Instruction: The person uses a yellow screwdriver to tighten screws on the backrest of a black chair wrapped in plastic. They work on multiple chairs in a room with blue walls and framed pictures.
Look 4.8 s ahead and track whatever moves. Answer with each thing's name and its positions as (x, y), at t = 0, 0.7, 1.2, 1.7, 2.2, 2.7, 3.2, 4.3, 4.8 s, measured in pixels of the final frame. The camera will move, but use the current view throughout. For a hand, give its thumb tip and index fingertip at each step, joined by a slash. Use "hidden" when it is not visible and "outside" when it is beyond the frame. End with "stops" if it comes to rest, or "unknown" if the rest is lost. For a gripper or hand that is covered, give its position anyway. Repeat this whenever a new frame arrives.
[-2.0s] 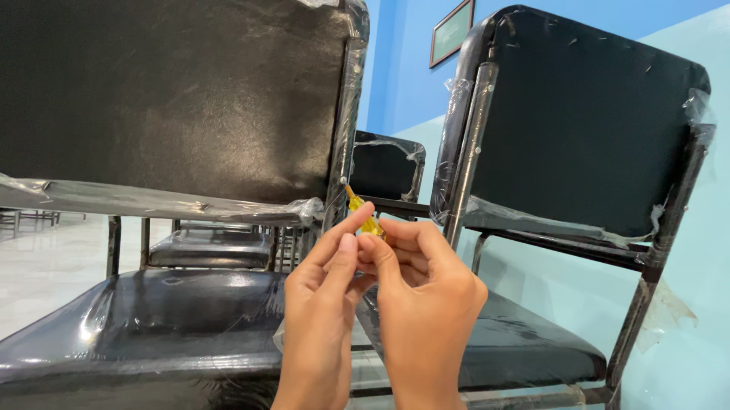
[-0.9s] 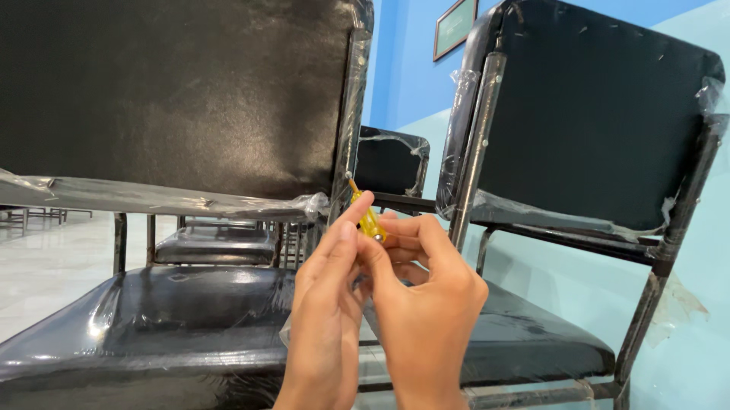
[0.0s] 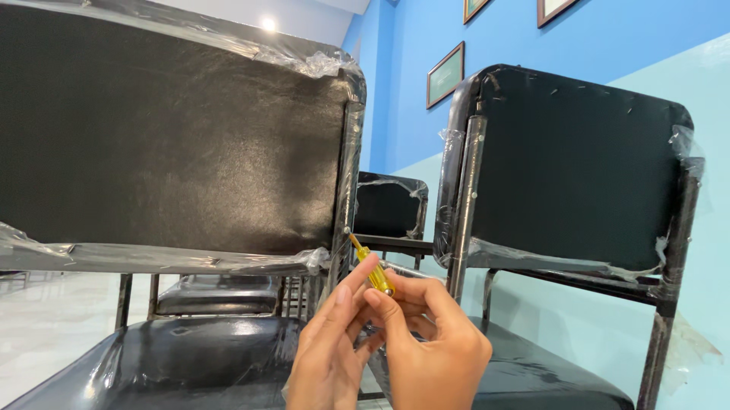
yellow screwdriver: (370, 262) (365, 265) (368, 268) (370, 263) (367, 266) (362, 260) (359, 264) (349, 267) (355, 266)
left hand: (340, 288)/(370, 262) (338, 290)/(368, 262) (339, 290)/(370, 258) (351, 289)/(378, 261) (351, 289)/(374, 257) (348, 291)/(365, 274) (347, 284)/(361, 283) (344, 304)/(338, 271) (350, 303)/(346, 275)
right hand: (379, 287)/(392, 266) (367, 288)/(380, 277) (385, 303)/(377, 280) (382, 285)/(391, 277) (372, 292)/(383, 277) (368, 291)/(378, 278) (367, 303)/(371, 280) (345, 292)/(360, 283) (352, 297)/(365, 282)

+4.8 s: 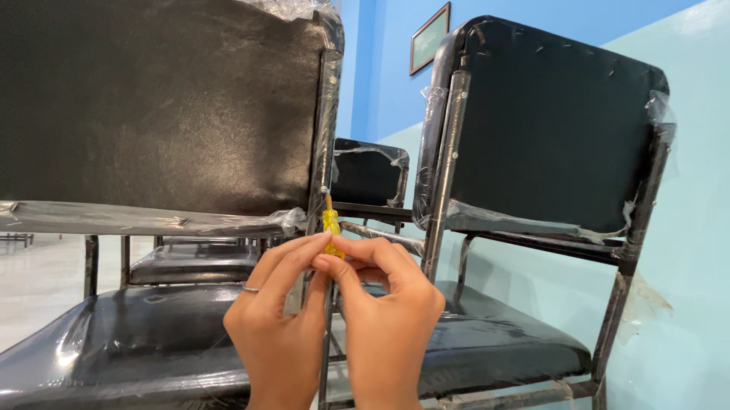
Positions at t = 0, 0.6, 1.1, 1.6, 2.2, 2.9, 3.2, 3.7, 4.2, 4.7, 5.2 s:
yellow screwdriver: (331, 224) (341, 265) (354, 253) (326, 218) (347, 248) (351, 235) (350, 233) (343, 234) (340, 235) (349, 224) (351, 215)
left hand: (326, 262)/(321, 233) (341, 274)/(339, 248) (344, 265)/(338, 245) (338, 257)/(327, 222) (334, 265)/(332, 235) (353, 268)/(347, 234) (352, 270)/(348, 232) (346, 268)/(350, 235) (345, 268)/(345, 232) (348, 265)/(343, 227) (358, 269)/(348, 224)
right hand: (327, 255)/(341, 240) (351, 244)/(352, 250) (344, 257)/(343, 239) (353, 250)/(360, 228) (343, 262)/(365, 256) (354, 271)/(362, 243) (353, 270)/(363, 241) (345, 275)/(350, 244) (351, 271)/(346, 233) (360, 253)/(368, 225) (353, 235)/(364, 225)

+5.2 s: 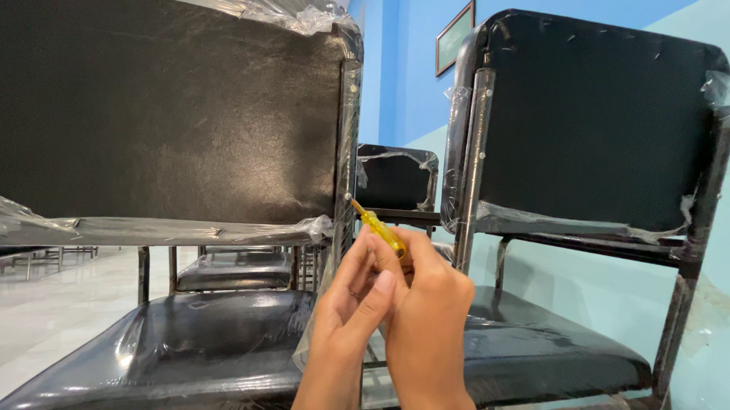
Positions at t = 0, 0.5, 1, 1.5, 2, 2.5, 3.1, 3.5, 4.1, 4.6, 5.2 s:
yellow screwdriver: (375, 224) (371, 233) (344, 244) (391, 225) (370, 232) (369, 231) (366, 232) (355, 210) (387, 212) (377, 236) (401, 227)
left hand: (385, 278)/(373, 233) (379, 286)/(367, 242) (367, 281)/(360, 243) (349, 265)/(340, 223) (369, 271)/(367, 236) (370, 268)/(368, 231) (367, 273)/(363, 236) (356, 273)/(364, 233) (344, 262)/(356, 238) (355, 260)/(363, 240) (328, 260)/(329, 250)
right hand: (378, 244)/(389, 234) (375, 245)/(380, 257) (369, 255)/(364, 289) (411, 248)/(417, 233) (380, 258)/(389, 237) (377, 256)/(386, 234) (365, 259)/(367, 226) (349, 218)/(370, 219) (395, 200)/(401, 234) (382, 237)/(398, 248) (394, 232)/(413, 227)

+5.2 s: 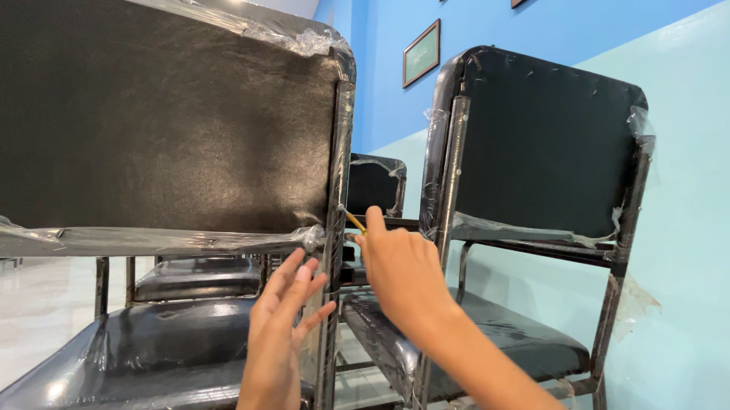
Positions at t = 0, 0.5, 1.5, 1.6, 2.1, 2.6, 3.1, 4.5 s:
yellow screwdriver: (366, 232) (365, 235) (353, 238) (351, 238) (342, 233) (355, 226) (357, 240) (349, 232)
left hand: (300, 262)/(300, 253) (303, 258)/(305, 248) (322, 256)/(326, 244) (323, 256)/(329, 245) (326, 257)/(333, 244) (308, 259)/(319, 244) (304, 257)/(316, 245) (306, 259)/(318, 252)
right hand: (359, 237)/(377, 232) (365, 219)/(353, 239) (341, 237)/(360, 246) (339, 236)/(356, 247) (337, 253)/(352, 245) (360, 216)/(349, 236) (343, 235)/(359, 238) (340, 229)/(355, 243)

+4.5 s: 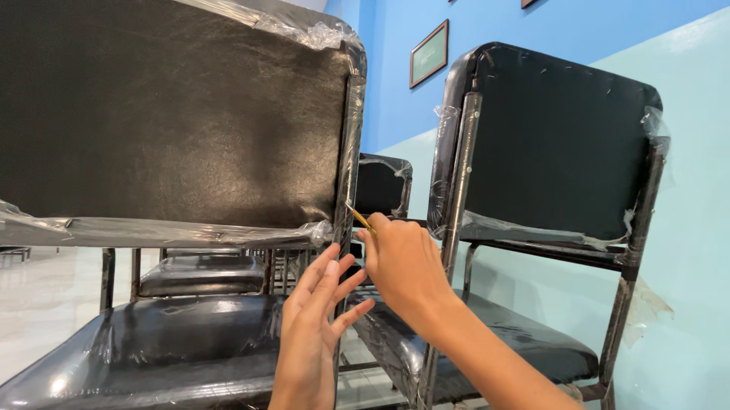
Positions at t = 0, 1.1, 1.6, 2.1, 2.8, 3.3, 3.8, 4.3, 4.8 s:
yellow screwdriver: (370, 228) (366, 215) (371, 216) (369, 212) (370, 262) (416, 278) (475, 242) (510, 234) (498, 237)
left hand: (329, 254)/(337, 247) (338, 269)/(342, 259) (327, 275)/(334, 262) (328, 274)/(334, 263) (354, 270)/(365, 261) (410, 293)/(413, 269) (427, 306)/(423, 272) (441, 314)/(422, 260) (443, 322)/(442, 288)
right hand: (361, 225)/(375, 240) (366, 216)/(378, 226) (370, 218)/(379, 225) (371, 211)/(371, 230) (373, 251)/(359, 270) (412, 289)/(417, 259) (471, 246)/(479, 238) (516, 262)/(524, 234) (514, 254)/(513, 239)

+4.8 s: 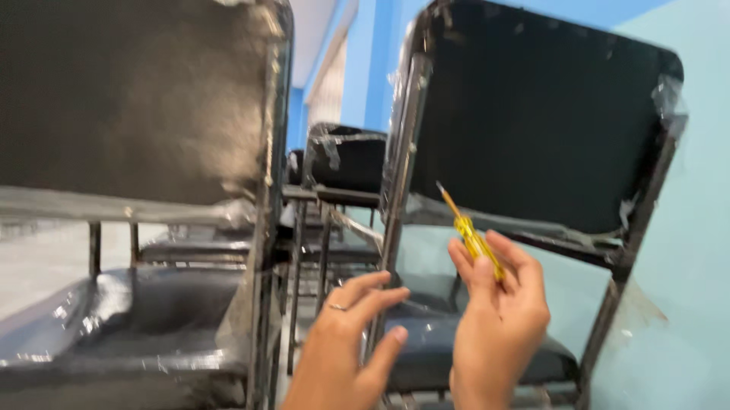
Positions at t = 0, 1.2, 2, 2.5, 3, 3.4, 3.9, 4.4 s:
yellow screwdriver: (471, 236) (409, 212) (429, 177) (449, 183) (444, 188) (417, 204) (406, 203) (417, 176)
left hand: (399, 331)/(402, 291) (295, 255)/(241, 191) (355, 262)/(338, 217) (381, 231)/(366, 200) (402, 208)/(390, 190) (406, 175)/(419, 188) (404, 185)/(387, 186) (380, 228)/(407, 189)
right hand: (486, 257)/(490, 238) (431, 229)/(433, 219) (451, 182)/(443, 176) (453, 213)/(457, 191) (442, 222)/(450, 193) (421, 217)/(436, 194) (408, 240)/(417, 204) (410, 207)/(424, 193)

